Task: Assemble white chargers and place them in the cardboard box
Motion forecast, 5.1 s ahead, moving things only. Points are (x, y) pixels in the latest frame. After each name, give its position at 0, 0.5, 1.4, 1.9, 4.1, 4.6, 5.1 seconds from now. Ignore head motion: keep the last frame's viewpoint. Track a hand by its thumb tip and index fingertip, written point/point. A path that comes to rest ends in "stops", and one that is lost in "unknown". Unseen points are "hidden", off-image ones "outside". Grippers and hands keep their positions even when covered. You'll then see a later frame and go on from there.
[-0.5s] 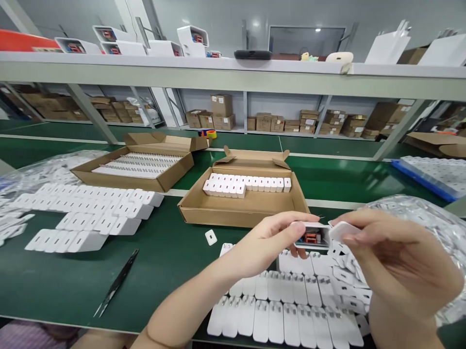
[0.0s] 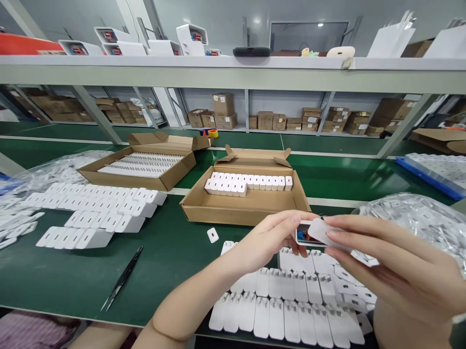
white charger body: (312, 233) (307, 236) (304, 232) (302, 234) outside (215, 275) (220, 265)
white charger cover with USB slot: (325, 233) (307, 238) (305, 235) (302, 238) outside (208, 281) (213, 270)
left hand: (303, 213)/(325, 224) (301, 217)/(323, 226) (300, 229)/(315, 222) (300, 233)/(311, 222) outside/(193, 334) (198, 278)/(217, 267) (204, 269)/(221, 257)
right hand: (336, 247)/(329, 233) (326, 256)/(316, 245) (316, 238)/(308, 223) (319, 214)/(299, 200) unknown

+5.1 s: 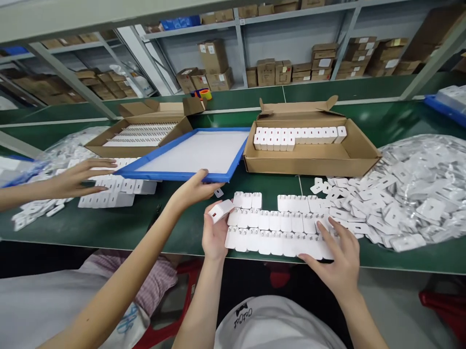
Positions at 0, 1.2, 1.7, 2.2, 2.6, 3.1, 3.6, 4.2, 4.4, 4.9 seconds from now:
white charger body: (221, 209) hidden (230, 215) (257, 239) (267, 255) (272, 260) (271, 261) (276, 263) stops
white charger cover with USB slot: (216, 213) hidden (229, 219) (257, 241) (267, 259) (272, 265) (271, 264) (277, 269) (278, 270) (277, 266)
right hand: (302, 248)/(320, 224) (316, 243)/(346, 222) (327, 241)/(347, 223) (287, 271)/(294, 230) (280, 269)/(273, 245) (279, 269)/(274, 247) (280, 265)/(277, 254) (286, 265)/(280, 255) stops

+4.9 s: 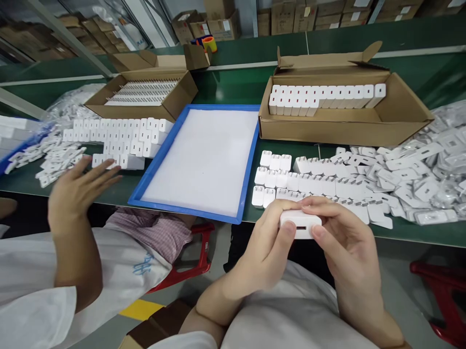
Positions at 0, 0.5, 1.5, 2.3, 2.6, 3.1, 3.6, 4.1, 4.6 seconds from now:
white charger body: (300, 224) (297, 221) (296, 221) (294, 223) (293, 223) (294, 223) (280, 228) (256, 226) (257, 224)
white charger cover with USB slot: (301, 227) (297, 223) (296, 224) (294, 226) (293, 225) (294, 225) (280, 232) (256, 230) (257, 229)
left hand: (291, 221)/(305, 209) (287, 213)/(302, 213) (281, 218)/(299, 206) (281, 220)/(299, 209) (282, 218)/(299, 210) (279, 220)/(297, 211) (272, 222)/(287, 211) (247, 220)/(266, 213) (247, 217)/(266, 212)
right hand: (311, 227)/(306, 214) (308, 223)/(303, 212) (314, 232)/(310, 226) (311, 234)/(307, 228) (309, 234)/(306, 227) (308, 236)/(304, 226) (307, 235)/(300, 219) unknown

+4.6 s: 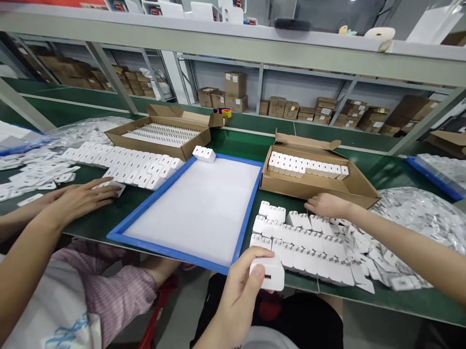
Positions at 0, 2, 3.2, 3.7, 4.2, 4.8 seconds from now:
white charger body: (267, 272) (292, 284) (289, 278) (288, 276) (288, 269) (294, 267)
white charger cover with USB slot: (267, 277) (292, 289) (290, 282) (289, 279) (289, 271) (294, 270)
thin metal tool: hidden hidden (337, 271) (337, 276) (326, 267) (318, 260)
left hand: (261, 263)/(273, 261) (288, 283)/(294, 272) (288, 273)/(293, 268) (293, 270)/(296, 270) (282, 264)/(292, 263) (285, 263)/(299, 260)

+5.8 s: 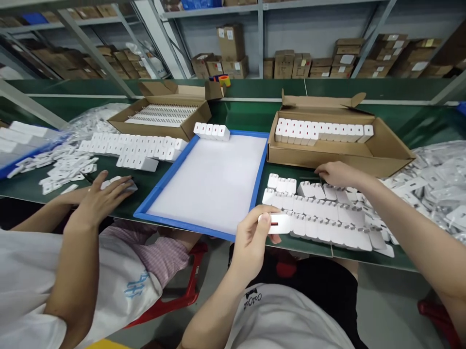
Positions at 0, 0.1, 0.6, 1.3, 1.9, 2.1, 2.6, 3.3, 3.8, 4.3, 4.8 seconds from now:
white charger body: (275, 223) (272, 220) (288, 195) (338, 123) (324, 138) (326, 136) (321, 132) stops
white charger cover with USB slot: (275, 224) (272, 221) (294, 202) (342, 120) (327, 134) (328, 132) (323, 129) stops
white charger body: (304, 189) (304, 189) (304, 189) (304, 189) (304, 189) (304, 189) (304, 189) (305, 183) (338, 160) (304, 161) (305, 174)
left hand: (269, 212)/(282, 215) (267, 211)/(279, 213) (288, 201)/(285, 184) (281, 197)/(283, 179) (249, 128)/(250, 121) (255, 141)/(256, 133) (267, 188)/(271, 180) (293, 191)/(296, 186) (327, 158)/(343, 164) (296, 153)/(310, 156) (300, 167)/(315, 166)
right hand: (317, 171)/(314, 173) (309, 174)/(303, 173) (293, 197)/(286, 181) (333, 127)/(336, 118) (317, 132)/(318, 135) (315, 132)/(316, 134) (316, 167)/(309, 162) (301, 174)/(307, 175) (357, 166)/(352, 152) (346, 175)/(340, 178) (343, 177)/(340, 177)

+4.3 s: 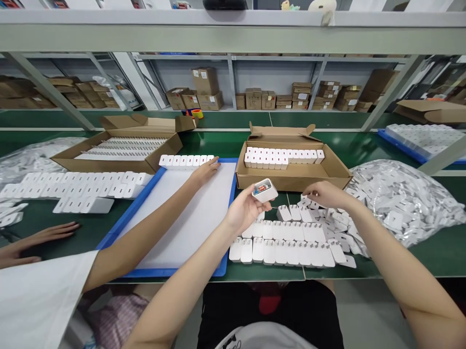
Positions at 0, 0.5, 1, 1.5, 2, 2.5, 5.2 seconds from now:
white charger body: (264, 191) (263, 204) (267, 227) (271, 236) (256, 240) (206, 234) (290, 155)
white charger cover with USB slot: (309, 199) (298, 197) (280, 217) (278, 226) (236, 236) (130, 228) (290, 153)
left hand: (255, 185)/(269, 186) (259, 198)/(272, 195) (259, 219)/(277, 214) (262, 229)/(279, 224) (251, 236)/(269, 225) (190, 229)/(218, 215) (232, 222)/(239, 213)
right hand: (306, 196)/(302, 199) (304, 199)/(303, 199) (309, 213)/(303, 206) (304, 241)/(296, 221) (272, 252)/(255, 230) (216, 231)/(210, 213) (305, 180)/(305, 184)

